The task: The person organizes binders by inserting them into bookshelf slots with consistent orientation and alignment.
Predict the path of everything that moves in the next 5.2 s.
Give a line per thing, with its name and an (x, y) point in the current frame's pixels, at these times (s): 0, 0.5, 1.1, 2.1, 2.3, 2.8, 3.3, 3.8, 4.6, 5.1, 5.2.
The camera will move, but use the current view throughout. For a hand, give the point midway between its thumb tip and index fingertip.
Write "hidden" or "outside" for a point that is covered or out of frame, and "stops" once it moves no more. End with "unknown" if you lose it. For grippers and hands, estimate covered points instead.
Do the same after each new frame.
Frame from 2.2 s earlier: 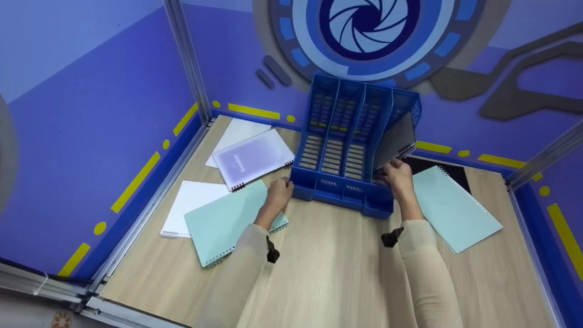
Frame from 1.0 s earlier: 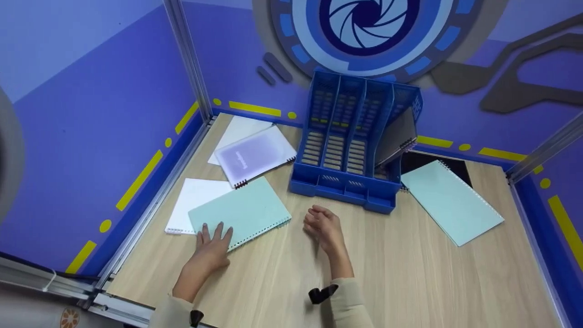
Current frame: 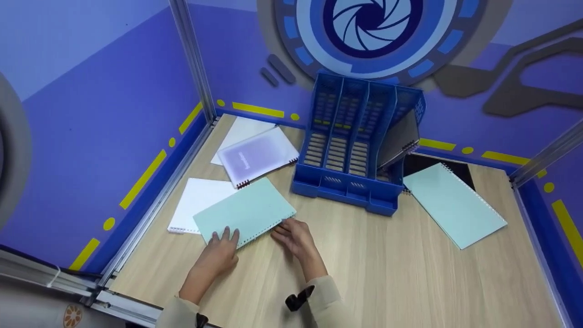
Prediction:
mint green spiral notebook: (244, 214) (244, 214) (245, 213) (253, 207) (259, 204) (275, 198) (305, 185) (338, 177) (363, 182) (379, 177) (384, 176)
left hand: (237, 244) (238, 243) (239, 242) (247, 244) (249, 241) (263, 238) (290, 227) (312, 207) (297, 176) stops
right hand: (285, 222) (272, 225) (269, 226) (276, 219) (280, 219) (296, 217) (324, 210) (355, 204) (379, 210) (393, 206) (396, 205)

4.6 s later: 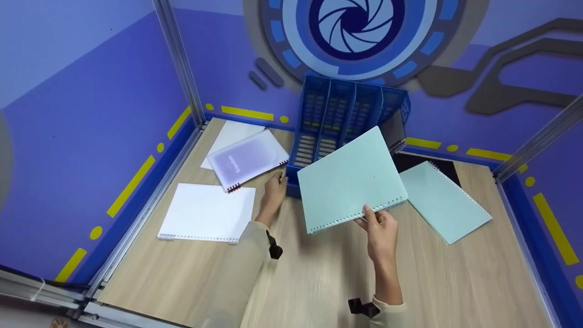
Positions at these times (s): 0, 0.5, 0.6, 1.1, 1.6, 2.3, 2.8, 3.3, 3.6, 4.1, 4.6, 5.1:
mint green spiral notebook: (353, 181) (368, 177) (372, 175) (390, 167) (391, 167) (386, 164) (383, 151) (384, 138) (384, 131) (378, 130) (368, 132) (365, 132)
right hand: (368, 208) (382, 204) (386, 203) (399, 194) (398, 187) (391, 180) (386, 176) (386, 169) (385, 163) (379, 159) (369, 155) (366, 153)

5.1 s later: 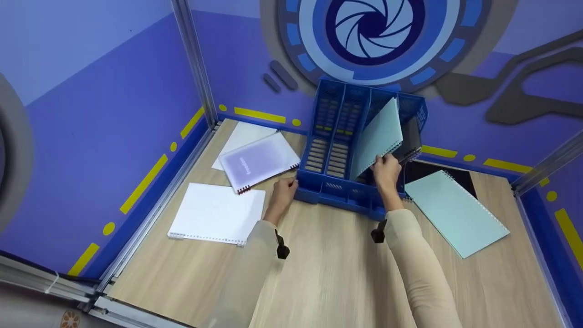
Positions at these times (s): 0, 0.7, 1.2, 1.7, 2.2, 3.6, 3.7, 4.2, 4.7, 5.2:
white spiral notebook: (218, 213) (218, 213) (218, 213) (218, 213) (218, 213) (220, 214) (222, 214) (233, 220) (233, 220) (240, 226)
left hand: (299, 188) (302, 185) (302, 185) (300, 184) (267, 204) (195, 244) (198, 248) (231, 263) (231, 254) (240, 262)
right hand: (379, 160) (380, 157) (382, 159) (363, 182) (327, 213) (304, 234) (305, 235) (304, 234) (300, 232) (298, 231)

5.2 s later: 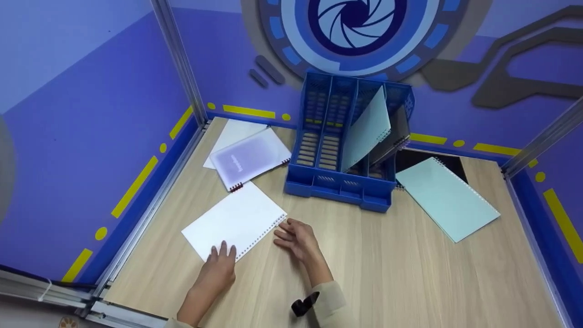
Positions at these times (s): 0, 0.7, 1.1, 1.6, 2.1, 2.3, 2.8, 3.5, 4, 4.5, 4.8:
white spiral notebook: (234, 223) (250, 224) (250, 223) (257, 214) (271, 201) (281, 199) (324, 177) (378, 174) (403, 176) (407, 175) (400, 175)
left hand: (236, 259) (254, 260) (256, 260) (262, 255) (270, 242) (261, 233) (255, 221) (282, 194) (292, 183) stops
right hand: (292, 225) (281, 227) (279, 227) (283, 219) (297, 208) (307, 206) (347, 196) (398, 198) (421, 203) (423, 202) (415, 200)

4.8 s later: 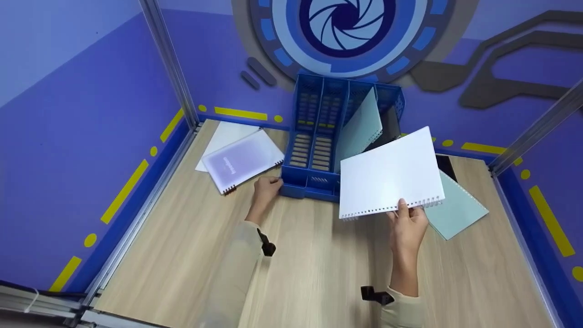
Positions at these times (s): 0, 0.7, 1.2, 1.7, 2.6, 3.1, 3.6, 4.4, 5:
white spiral notebook: (392, 175) (385, 168) (377, 156) (369, 155) (375, 144) (380, 129) (367, 128) (369, 133) (371, 125)
right hand: (407, 199) (398, 192) (388, 177) (379, 170) (389, 163) (388, 151) (380, 145) (380, 147) (386, 147)

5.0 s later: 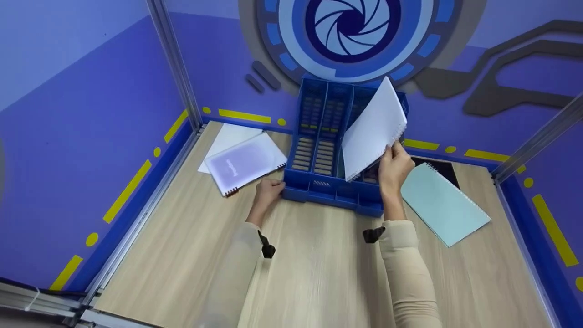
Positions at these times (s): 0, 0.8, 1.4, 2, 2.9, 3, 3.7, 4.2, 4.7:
white spiral notebook: (374, 130) (381, 123) (369, 136) (371, 144) (366, 140) stops
right hand: (389, 153) (394, 144) (376, 161) (376, 173) (374, 163) (373, 162) (369, 160) (368, 163) (377, 183)

